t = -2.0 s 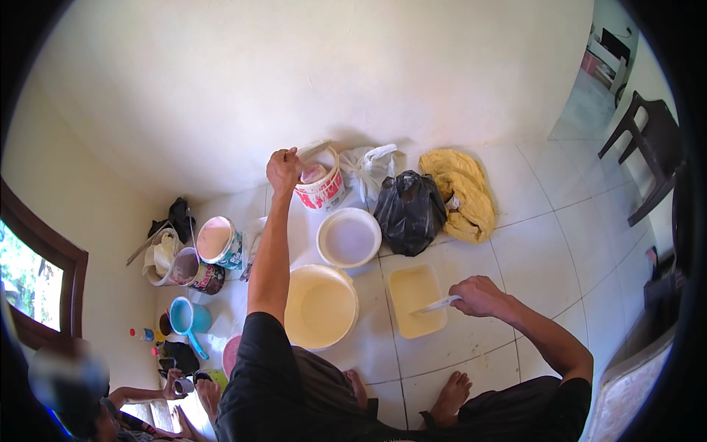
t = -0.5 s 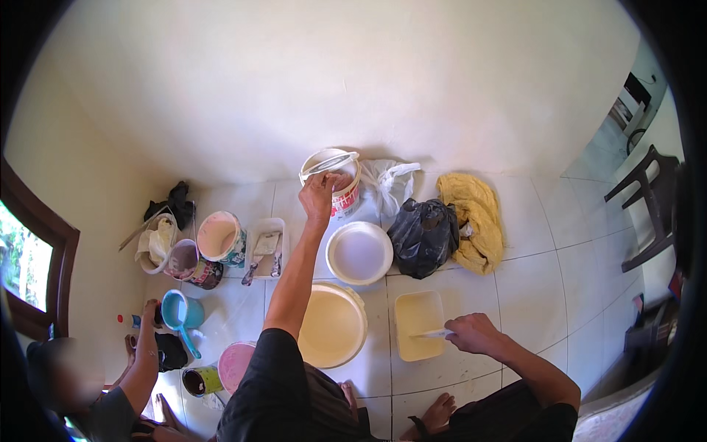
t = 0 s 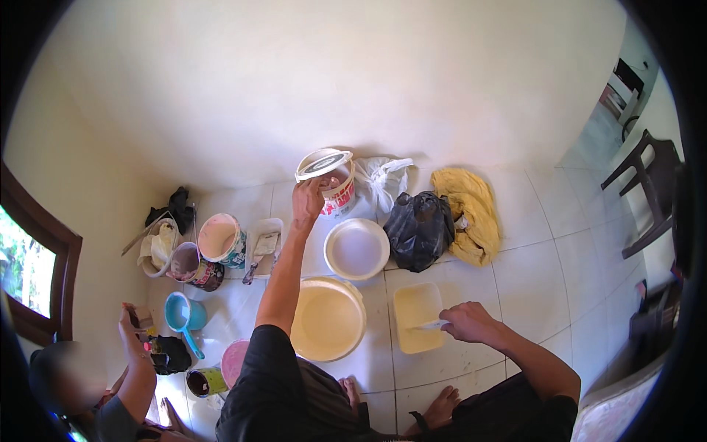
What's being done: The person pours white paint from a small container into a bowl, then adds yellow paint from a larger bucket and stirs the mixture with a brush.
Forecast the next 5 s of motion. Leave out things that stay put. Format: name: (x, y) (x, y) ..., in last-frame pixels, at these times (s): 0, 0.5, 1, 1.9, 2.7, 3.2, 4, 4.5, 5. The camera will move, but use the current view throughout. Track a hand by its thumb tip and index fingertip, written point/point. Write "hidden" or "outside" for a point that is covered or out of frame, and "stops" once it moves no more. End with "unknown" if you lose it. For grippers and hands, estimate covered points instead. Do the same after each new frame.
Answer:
left hand: (318, 185)/(320, 181) (339, 179)/(319, 178) (322, 175)/(304, 167) (309, 163)/(303, 163) (310, 167)/(309, 169) (312, 160)/(314, 164) (335, 170)/(334, 167) (317, 169)/(316, 167) (305, 166)/(306, 167)

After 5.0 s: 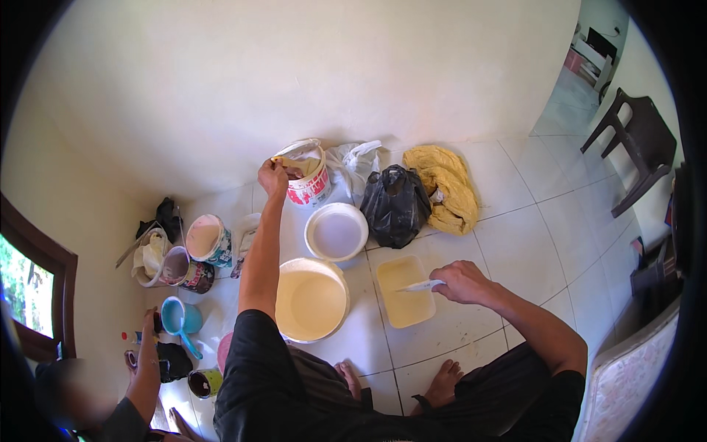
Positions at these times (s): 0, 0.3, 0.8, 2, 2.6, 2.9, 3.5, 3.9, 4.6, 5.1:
paintbrush with yellow-tipped handle: (296, 165) (291, 163) (289, 161) (301, 155) (304, 162) (299, 159) (290, 158) (292, 164) (288, 173) (319, 216)
left hand: (278, 159)/(279, 160) (272, 158)/(275, 159) (270, 158)/(269, 159) (297, 147)/(292, 154) (290, 149)/(285, 160) (286, 145)/(280, 156) (270, 145)/(265, 153) (277, 151)/(273, 155) (264, 155)/(262, 157) (314, 200)/(306, 203)
right hand: (437, 288)/(437, 283) (436, 288)/(437, 283) (437, 289)/(438, 284) (436, 290)/(438, 286) (437, 289)/(441, 284) (440, 283)/(443, 279) (439, 284)/(443, 280) (438, 282)/(442, 279) (440, 280)/(444, 278) (448, 274)/(449, 270)

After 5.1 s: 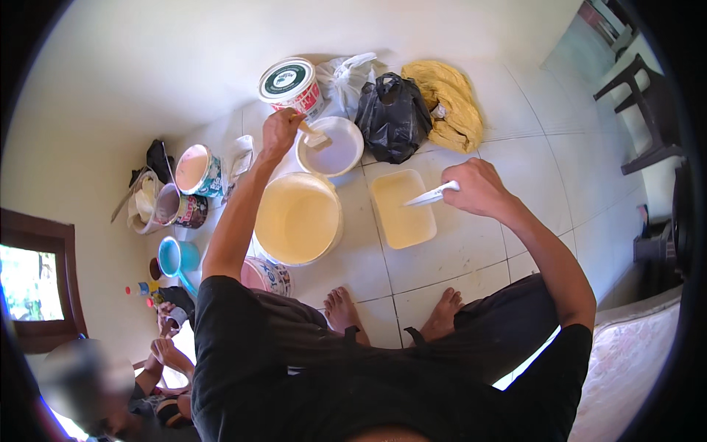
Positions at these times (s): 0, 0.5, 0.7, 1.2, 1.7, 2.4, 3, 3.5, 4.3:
paintbrush with yellow-tipped handle: (310, 133) (318, 139) (316, 138) (317, 139) (319, 138) (316, 140) (322, 139) (332, 154) hidden
white stirring stick: (431, 194) (436, 201) (433, 196) (410, 200) (412, 226) (427, 219) (413, 188) (427, 200) (422, 199)
left hand: (304, 116)/(296, 120) (318, 118)/(307, 119) (315, 119)/(305, 120) (316, 118)/(306, 117) (318, 118)/(307, 117) (318, 118)/(307, 118) (324, 119)/(313, 118) (341, 145)/(333, 137) (390, 166)/(373, 145)
right hand: (449, 192)/(450, 188) (459, 198)/(459, 194) (453, 195)/(454, 190) (431, 209)/(429, 201) (436, 224)/(431, 216) (449, 219)/(455, 218) (434, 190)/(438, 190) (449, 204)/(453, 201) (442, 204)/(446, 201)

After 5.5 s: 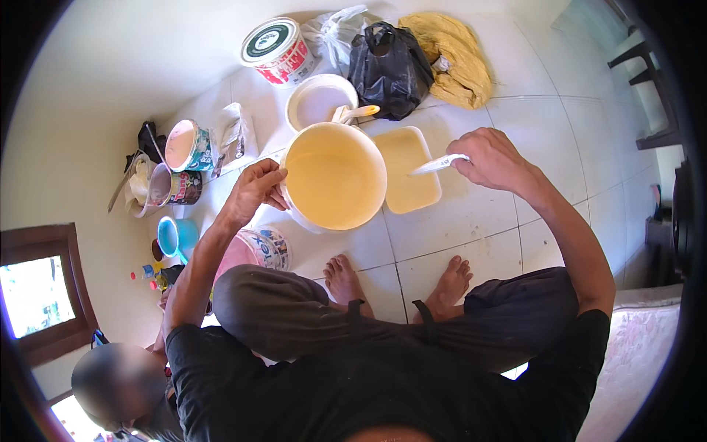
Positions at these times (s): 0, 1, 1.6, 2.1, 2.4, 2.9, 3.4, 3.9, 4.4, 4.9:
white stirring stick: (435, 165) (437, 167) (436, 165) (421, 156) (419, 154) (422, 155) (424, 154) (425, 157) (435, 154) (438, 134)
large bucket of yellow paint: (333, 177) (344, 172) (349, 170) (355, 168) (358, 166) (361, 167) (347, 165) (319, 170) (278, 181) (278, 181)
left hand: (284, 167)/(285, 179) (314, 154)/(304, 162) (328, 149)/(314, 156) (337, 142)/(322, 149) (342, 138)/(327, 146) (345, 138)/(330, 146) (306, 140)/(300, 152) (265, 147)/(274, 169) (241, 153)/(240, 174) (236, 157)/(218, 150)
right hand: (461, 162)/(465, 161) (455, 164)/(463, 164) (451, 162)/(459, 161) (434, 158)/(443, 158) (430, 159)/(442, 159) (428, 159)/(443, 159) (436, 155)/(443, 154) (444, 154)/(448, 153) (460, 146)/(460, 142) (483, 120)/(482, 124)

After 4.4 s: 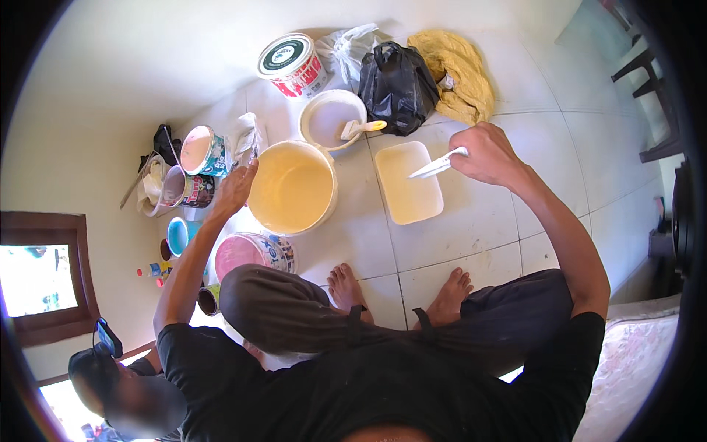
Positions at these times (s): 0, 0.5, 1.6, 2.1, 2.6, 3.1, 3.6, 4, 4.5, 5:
paintbrush with yellow-tipped handle: (360, 128) (360, 128) (362, 129) (350, 113) (361, 109) (357, 118) (352, 128) (351, 124) (354, 106) (375, 107)
white stirring stick: (436, 166) (442, 148) (313, 187) stops
left hand: (255, 160)/(252, 181) (250, 163)/(233, 156) (333, 261)/(322, 229) (331, 260)/(317, 230) (335, 265)/(319, 231) stops
right hand: (460, 159)/(460, 156) (482, 134)/(481, 138) (360, 130)/(365, 113) (346, 105)/(355, 101) (349, 89)/(356, 87) (346, 88)/(349, 90) (348, 116)/(344, 112) (350, 117)/(341, 113) (352, 93)/(359, 96) (370, 90)/(379, 96)

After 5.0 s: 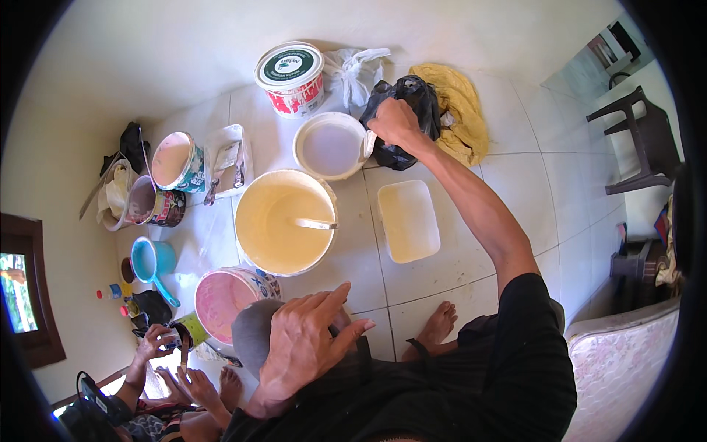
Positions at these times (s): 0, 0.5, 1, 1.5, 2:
paintbrush with yellow-tipped handle: (370, 136) (409, 147) (427, 201) (421, 188) (408, 195)
left hand: (367, 325)/(345, 290) (369, 325)/(363, 295) (383, 259)/(375, 262) (384, 256)/(374, 258) (380, 247)/(384, 247)
right hand: (373, 120)/(380, 127) (420, 135)/(421, 134) (437, 194)/(438, 186) (430, 162)/(431, 170) (417, 163)/(418, 174)

